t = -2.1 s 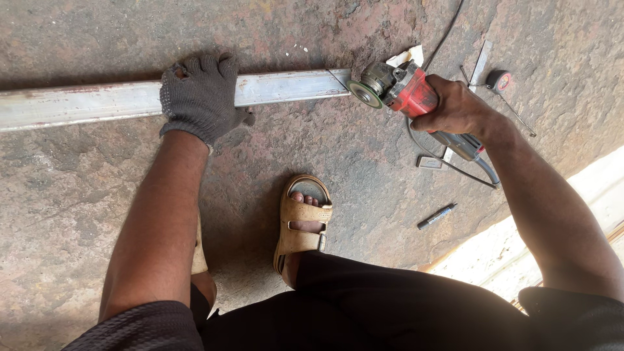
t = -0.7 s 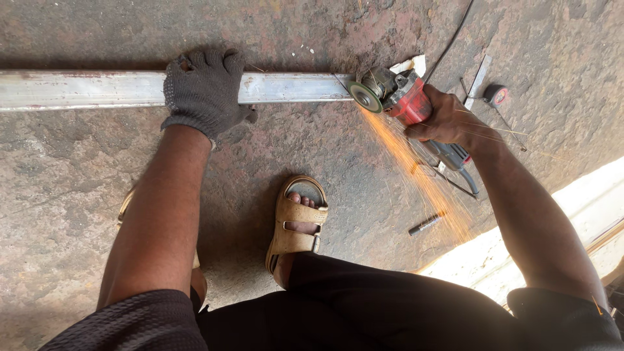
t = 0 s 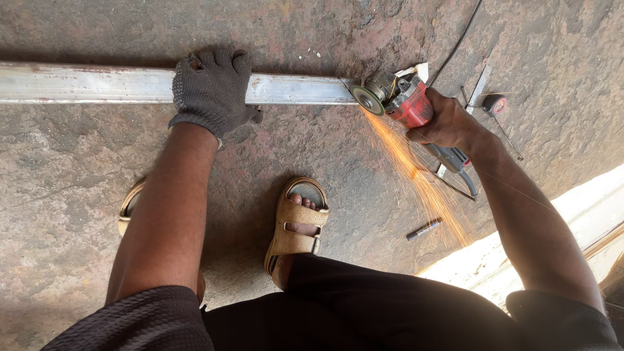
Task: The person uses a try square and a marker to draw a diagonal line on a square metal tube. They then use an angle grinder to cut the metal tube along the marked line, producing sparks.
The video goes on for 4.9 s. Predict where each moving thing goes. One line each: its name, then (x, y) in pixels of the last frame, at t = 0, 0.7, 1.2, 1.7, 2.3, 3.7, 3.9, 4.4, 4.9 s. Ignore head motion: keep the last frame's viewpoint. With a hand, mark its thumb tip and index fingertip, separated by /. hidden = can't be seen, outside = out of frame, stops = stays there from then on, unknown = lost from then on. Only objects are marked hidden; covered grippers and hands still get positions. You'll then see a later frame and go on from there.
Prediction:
red angle grinder: (412, 108) (413, 109) (413, 106) (413, 102) (413, 98) (412, 92) (410, 88) (437, 112) (416, 114)
long square metal tube: (179, 86) (179, 85) (179, 84) (173, 83) (170, 80) (172, 78) (172, 78) (181, 103) (179, 103)
left hand: (259, 122)/(237, 54) (259, 120)/(238, 52) (257, 117)/(239, 52) (262, 119)/(241, 51) (264, 117)/(243, 50) (268, 116)/(248, 48) (266, 117)/(248, 51) (256, 114)/(248, 76) (264, 125)/(244, 74)
right hand: (412, 139)/(417, 105) (412, 140)/(418, 109) (410, 138)/(418, 104) (410, 134)/(420, 101) (409, 131)/(420, 98) (407, 125)/(419, 92) (407, 123)/(417, 92) (428, 139)/(436, 112) (413, 142)/(421, 115)

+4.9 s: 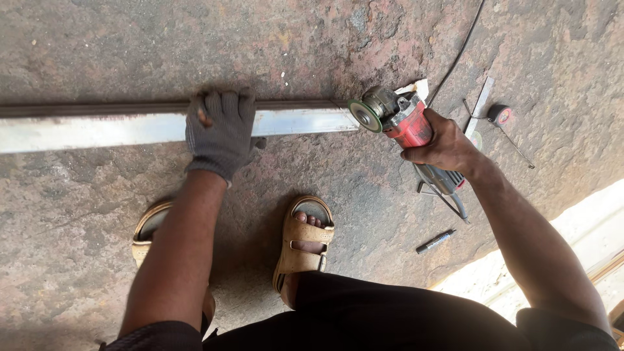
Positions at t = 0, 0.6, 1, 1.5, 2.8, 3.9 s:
long square metal tube: (181, 124) (189, 119) (193, 117) (193, 118) (184, 117) (183, 119)

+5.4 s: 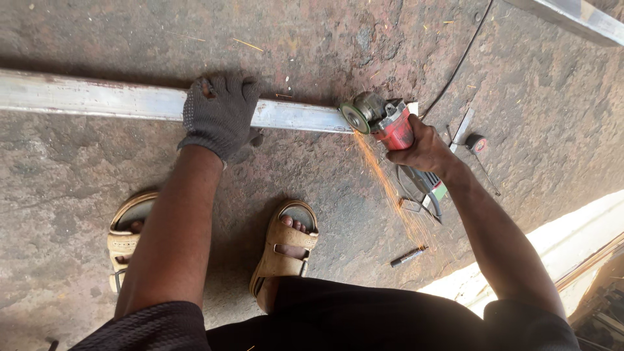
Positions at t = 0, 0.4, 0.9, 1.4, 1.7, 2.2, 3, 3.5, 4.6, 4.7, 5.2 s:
long square metal tube: (177, 104) (178, 103) (178, 103) (175, 104) (174, 103) (176, 104) (181, 116) (180, 110) (167, 111) stops
right hand: (392, 158)/(402, 132) (392, 162)/(402, 135) (391, 155)/(401, 130) (389, 153)/(398, 126) (388, 151)/(398, 123) (389, 151)/(397, 120) (399, 160)/(407, 134) (396, 160)/(403, 134) (387, 148)/(394, 120) (386, 149)/(394, 121) (388, 152)/(396, 124)

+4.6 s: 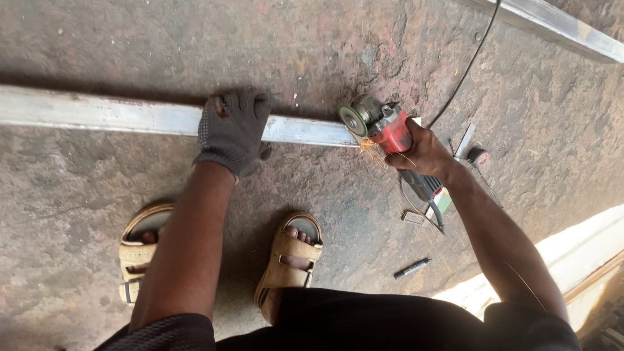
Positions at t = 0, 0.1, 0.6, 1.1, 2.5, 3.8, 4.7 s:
red angle grinder: (393, 136) (391, 139) (393, 139) (405, 150) (394, 147) (397, 157) (430, 202)
long square metal tube: (180, 120) (179, 121) (182, 117) (190, 118) (191, 120) (188, 123) (218, 105)
left hand: (262, 147)/(257, 98) (262, 149)/(255, 99) (263, 147)/(258, 98) (267, 148)/(261, 96) (264, 152)/(259, 100) (262, 157)/(257, 101) (274, 128)/(278, 91)
right hand: (389, 161)/(396, 134) (389, 163)/(396, 135) (391, 165)/(398, 139) (404, 175)/(411, 151) (394, 175)/(399, 151) (398, 182)/(403, 159) (414, 214)/(430, 193)

